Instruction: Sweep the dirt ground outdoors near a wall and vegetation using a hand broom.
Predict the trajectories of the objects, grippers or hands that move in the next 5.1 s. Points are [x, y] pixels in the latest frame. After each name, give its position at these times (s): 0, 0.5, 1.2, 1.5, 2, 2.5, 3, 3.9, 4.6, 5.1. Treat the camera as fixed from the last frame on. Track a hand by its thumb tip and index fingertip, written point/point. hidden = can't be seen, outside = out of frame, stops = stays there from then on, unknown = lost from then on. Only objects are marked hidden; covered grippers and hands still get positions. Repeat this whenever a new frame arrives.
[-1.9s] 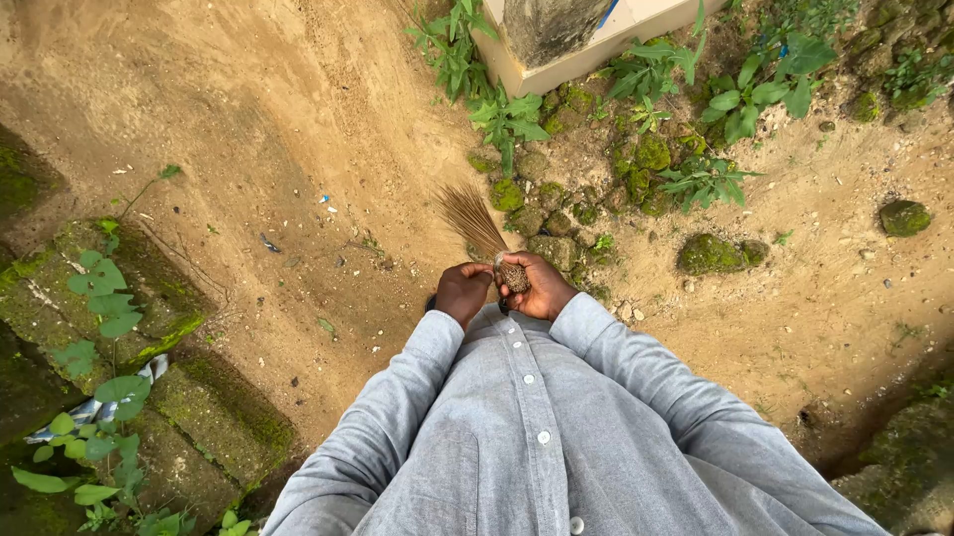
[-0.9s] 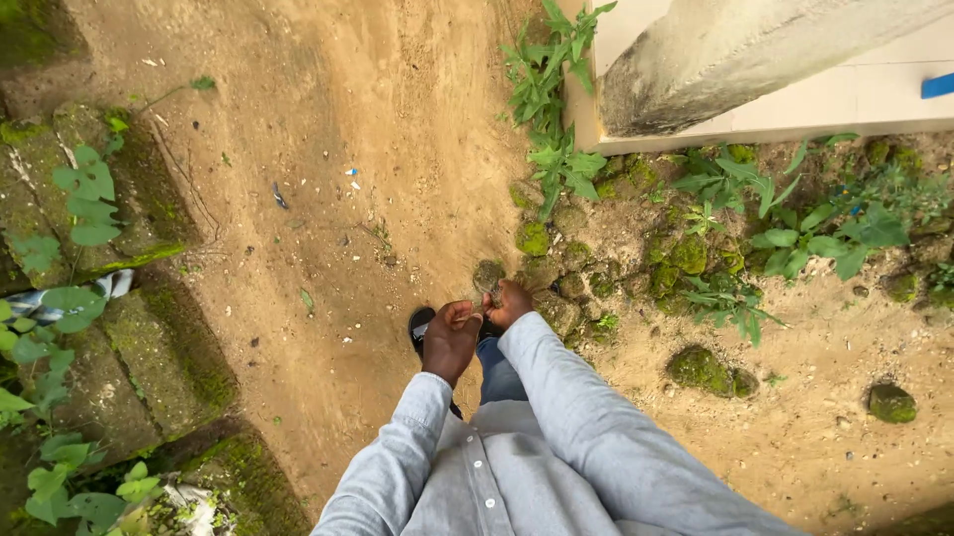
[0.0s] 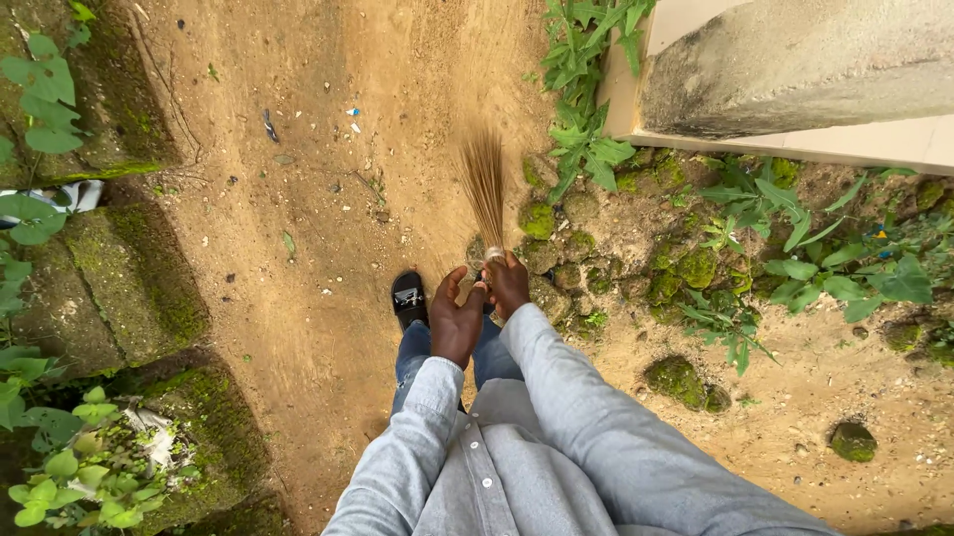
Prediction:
brown straw hand broom: [489, 208] [480, 197] [446, 234] [430, 229] [427, 239] [400, 266] [381, 250] [287, 349] [229, 346] [242, 238]
left hand: [478, 284]/[463, 269] [480, 289]/[464, 271] [442, 310]/[429, 295] [420, 323]/[403, 308] [414, 319]/[400, 305] [393, 324]/[380, 309] [366, 338]/[346, 325] [299, 364]/[283, 355] [250, 381]/[235, 378] [219, 362]/[210, 363]
right hand: [486, 263]/[486, 257] [485, 268]/[504, 242] [457, 298]/[475, 274] [445, 234]/[440, 231] [448, 243]/[442, 244] [440, 293]/[446, 265] [419, 308]/[426, 278] [350, 356]/[338, 332] [283, 362]/[279, 335] [286, 283]/[289, 259]

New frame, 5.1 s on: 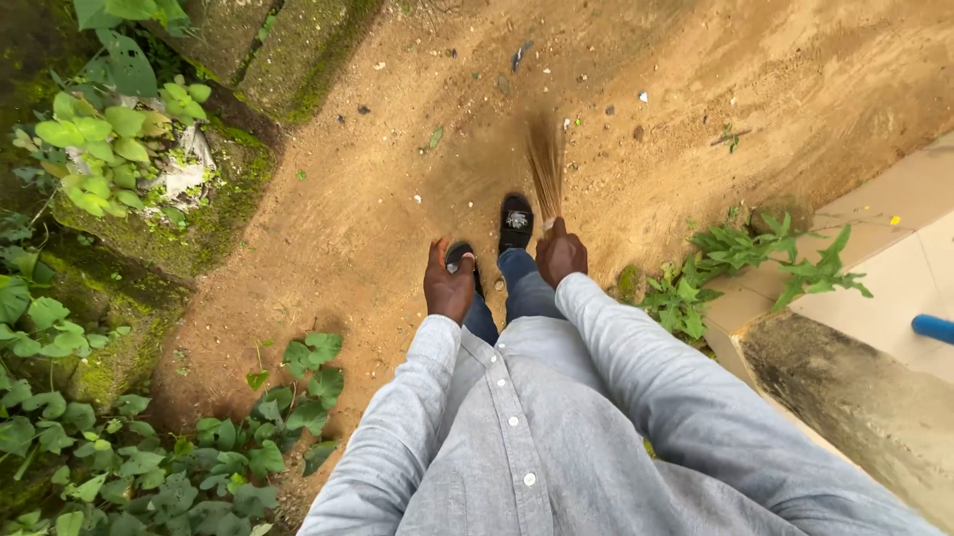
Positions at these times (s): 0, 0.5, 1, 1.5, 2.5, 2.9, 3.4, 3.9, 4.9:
brown straw hand broom: [547, 185] [432, 191] [440, 172] [509, 141] [360, 134] [390, 68] [344, 54] outside [414, 109]
left hand: [469, 257]/[445, 242] [452, 244]/[425, 231] [455, 227]/[427, 220] [443, 214]/[415, 207] [381, 193]/[354, 184] [342, 191]/[317, 183] [331, 146]/[304, 136] [358, 155]/[333, 153] [339, 186]/[343, 171]
right hand: [541, 244]/[554, 229] [471, 231]/[464, 210] [480, 227]/[478, 201] [517, 197]/[530, 177] [406, 184]/[413, 155] [432, 109]/[441, 92] [399, 109]/[409, 82] [489, 55]/[508, 40] [439, 133]/[435, 151]

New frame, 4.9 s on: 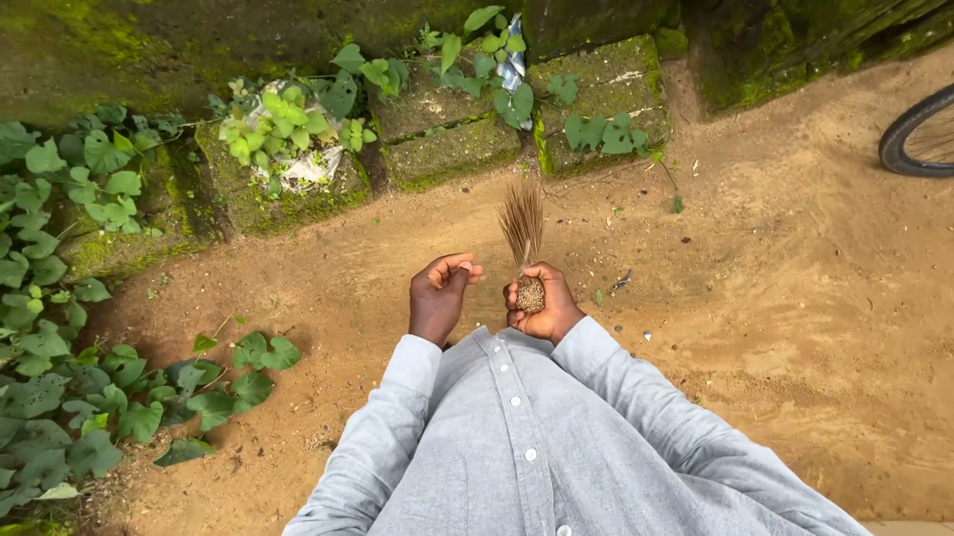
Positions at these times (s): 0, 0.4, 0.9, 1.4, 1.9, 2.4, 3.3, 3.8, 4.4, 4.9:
brown straw hand broom: [525, 250] [493, 262] [487, 275] [478, 279] [479, 276] [478, 270] [473, 277] [492, 279] [457, 266] [461, 258]
left hand: [463, 262]/[469, 256] [425, 294]/[429, 284] [477, 300]/[479, 280] [508, 338]/[492, 275] [510, 347]/[500, 286] [512, 339]/[496, 277] [499, 328]/[494, 280] [493, 296]/[486, 254] [453, 285]/[450, 253] [443, 294]/[440, 269]
right hand: [529, 271]/[520, 278] [496, 272]/[488, 284] [491, 283]/[478, 304] [489, 299]/[473, 307] [494, 298]/[488, 298] [492, 293]/[491, 292] [492, 287]/[484, 292] [490, 255]/[476, 263] [461, 264]/[455, 273] [464, 298]/[457, 296]

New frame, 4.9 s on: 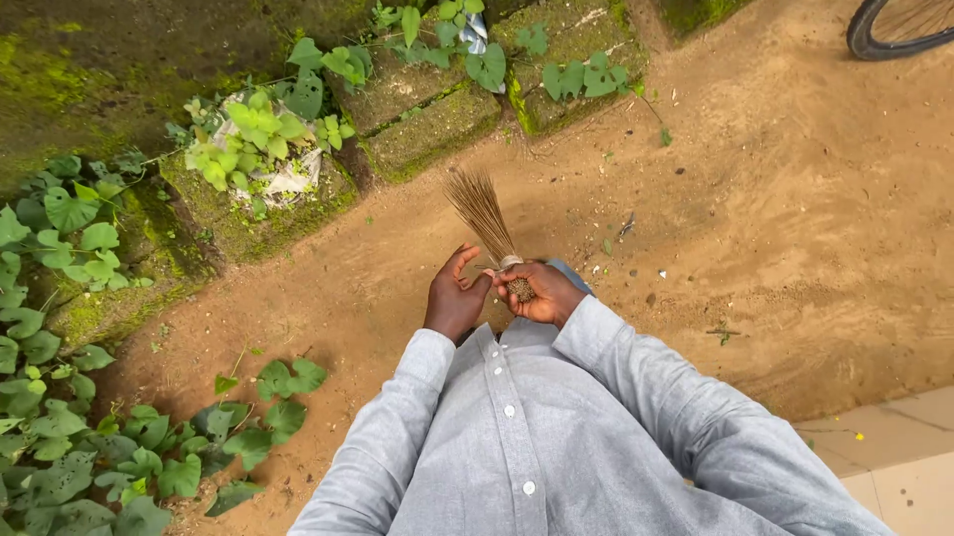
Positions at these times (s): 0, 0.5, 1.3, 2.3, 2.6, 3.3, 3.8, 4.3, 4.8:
brown straw hand broom: [493, 234] [486, 210] [597, 140] [690, 138] [656, 137] [657, 161] [701, 170] [708, 181] [646, 204]
left hand: [490, 273]/[477, 249] [510, 224]/[500, 210] [588, 146]/[579, 136] [636, 126]/[627, 117] [655, 126]/[646, 117] [703, 129]/[693, 121] [690, 125]/[683, 117] [691, 90]/[690, 84] [683, 106]/[688, 107]
right hand: [506, 275]/[498, 274] [512, 229]/[508, 224] [600, 185]/[612, 177] [677, 172]/[690, 173] [665, 179]/[672, 175] [672, 208]/[682, 199] [681, 203]/[697, 203] [689, 203]/[700, 207] [613, 203]/[607, 202]

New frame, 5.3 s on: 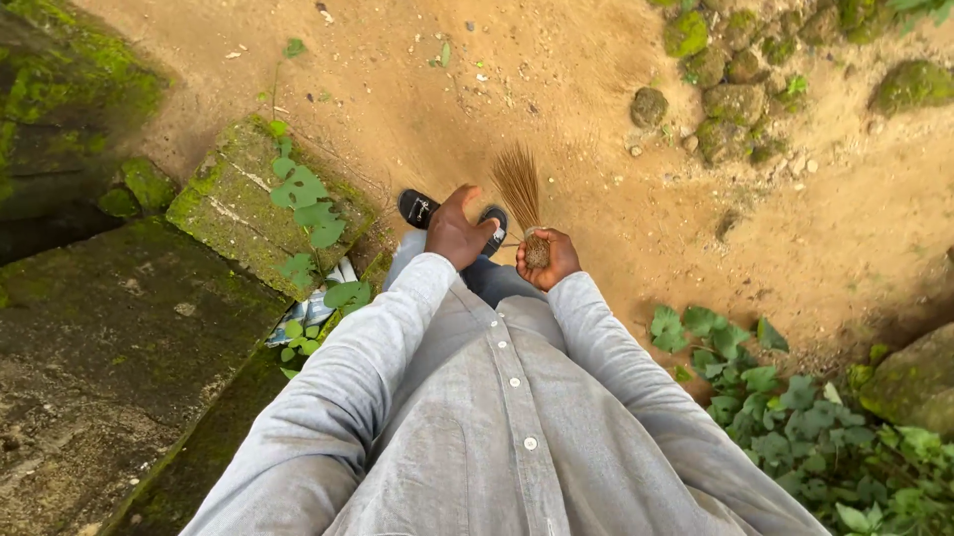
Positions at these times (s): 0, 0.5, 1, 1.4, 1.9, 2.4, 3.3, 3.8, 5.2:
brown straw hand broom: [525, 203] [562, 221] [484, 138] [486, 92] [448, 44] [553, 129] [542, 81] [566, 48] outside
left hand: [490, 221]/[474, 192] [510, 209]/[492, 177] [463, 104]/[439, 44] [447, 96]/[426, 42] [454, 73]/[436, 20] [462, 72]/[448, 15] [492, 47]/outside [516, 35]/outside outside
right hand: [538, 235]/[527, 244] [555, 241]/[547, 244] [453, 158]/[450, 172] [464, 135]/[460, 141] [441, 100]/[438, 103] [509, 141]/[507, 147] [509, 105]/[508, 111] [530, 98]/[541, 101] [589, 39]/[602, 38]

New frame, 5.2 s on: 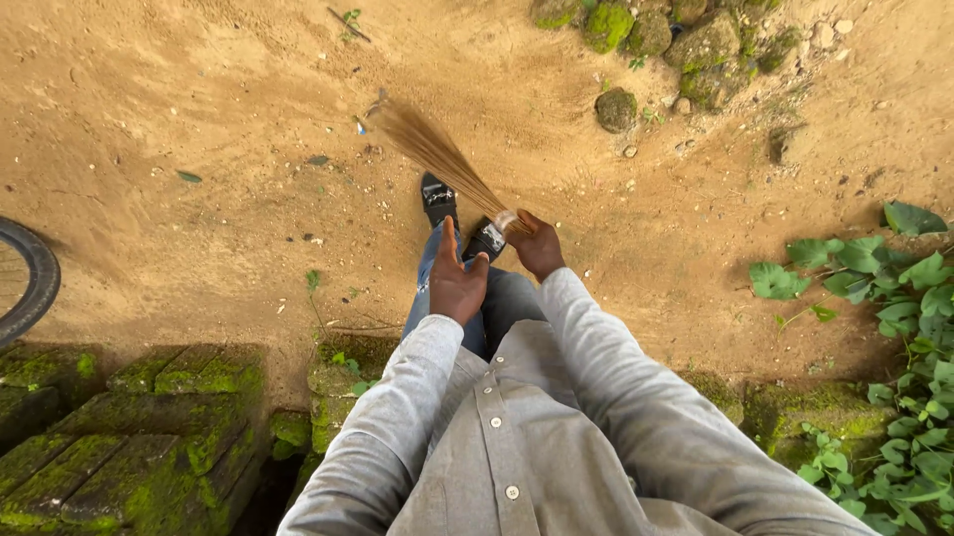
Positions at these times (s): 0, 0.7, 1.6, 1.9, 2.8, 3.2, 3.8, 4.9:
brown straw hand broom: [462, 179] [428, 137] [484, 41] outside outside outside outside outside
left hand: [483, 255]/[442, 216] [472, 169]/[433, 123] [453, 98]/[411, 59] [439, 75]/[398, 38] [407, 46]/[363, 10] [405, 12]/outside outside outside
right hand: [506, 235]/[518, 210] [483, 199]/[498, 175] [508, 108]/[526, 93] [494, 60]/[515, 42] [434, 43]/[445, 19] [465, 16]/[493, 3] outside outside

